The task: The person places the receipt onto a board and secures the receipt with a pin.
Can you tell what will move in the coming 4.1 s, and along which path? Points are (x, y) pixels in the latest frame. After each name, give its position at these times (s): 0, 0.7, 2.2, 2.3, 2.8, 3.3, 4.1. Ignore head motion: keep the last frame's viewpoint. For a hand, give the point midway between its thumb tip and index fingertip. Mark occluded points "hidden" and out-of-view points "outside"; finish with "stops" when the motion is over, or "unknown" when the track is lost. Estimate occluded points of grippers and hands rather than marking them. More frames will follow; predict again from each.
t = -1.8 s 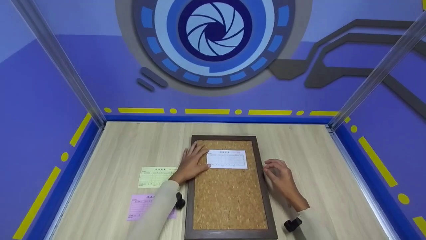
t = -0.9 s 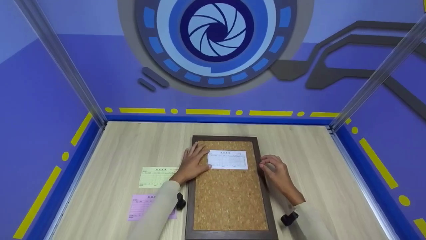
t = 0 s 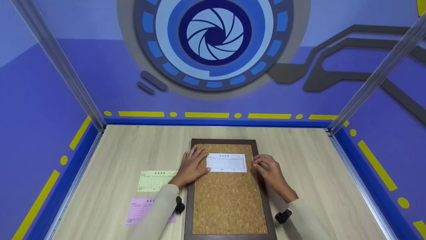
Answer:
red push pin: (254, 163) (247, 163) (240, 158) (240, 158) (235, 157) (232, 156) (228, 156)
right hand: (255, 167) (249, 166) (242, 162) (242, 161) (238, 160) (235, 159) (231, 158)

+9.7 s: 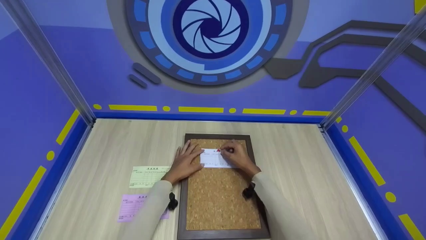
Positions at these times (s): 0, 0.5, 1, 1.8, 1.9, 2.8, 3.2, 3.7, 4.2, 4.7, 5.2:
right hand: (224, 153) (230, 154) (237, 157) (242, 158) (243, 158) (249, 163) (251, 164) (253, 167) (255, 170) stops

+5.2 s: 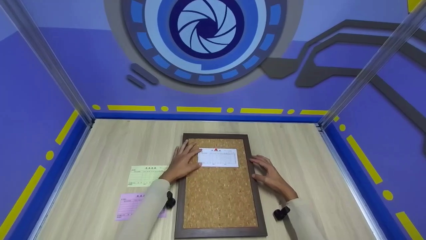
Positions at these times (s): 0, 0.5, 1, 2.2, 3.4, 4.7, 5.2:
left hand: (204, 158) (204, 159) (204, 158) (195, 158) (187, 158) (169, 159) (165, 160)

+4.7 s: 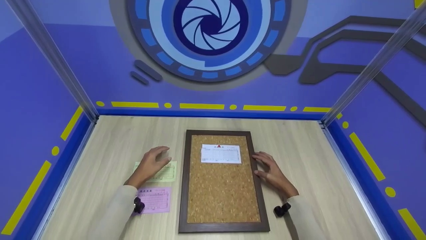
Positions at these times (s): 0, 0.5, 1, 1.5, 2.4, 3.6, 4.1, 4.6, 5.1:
left hand: (173, 155) (168, 156) (161, 160) (154, 162) (143, 164) (141, 164) stops

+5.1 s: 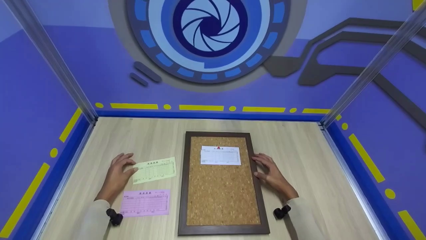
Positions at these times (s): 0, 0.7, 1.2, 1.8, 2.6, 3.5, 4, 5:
light green receipt: (154, 170) (152, 171) (151, 164) (154, 165) (152, 162) (157, 159) (161, 161) (167, 163)
left hand: (138, 168) (138, 168) (135, 164) (138, 163) (137, 161) (140, 158) (145, 159) (150, 160)

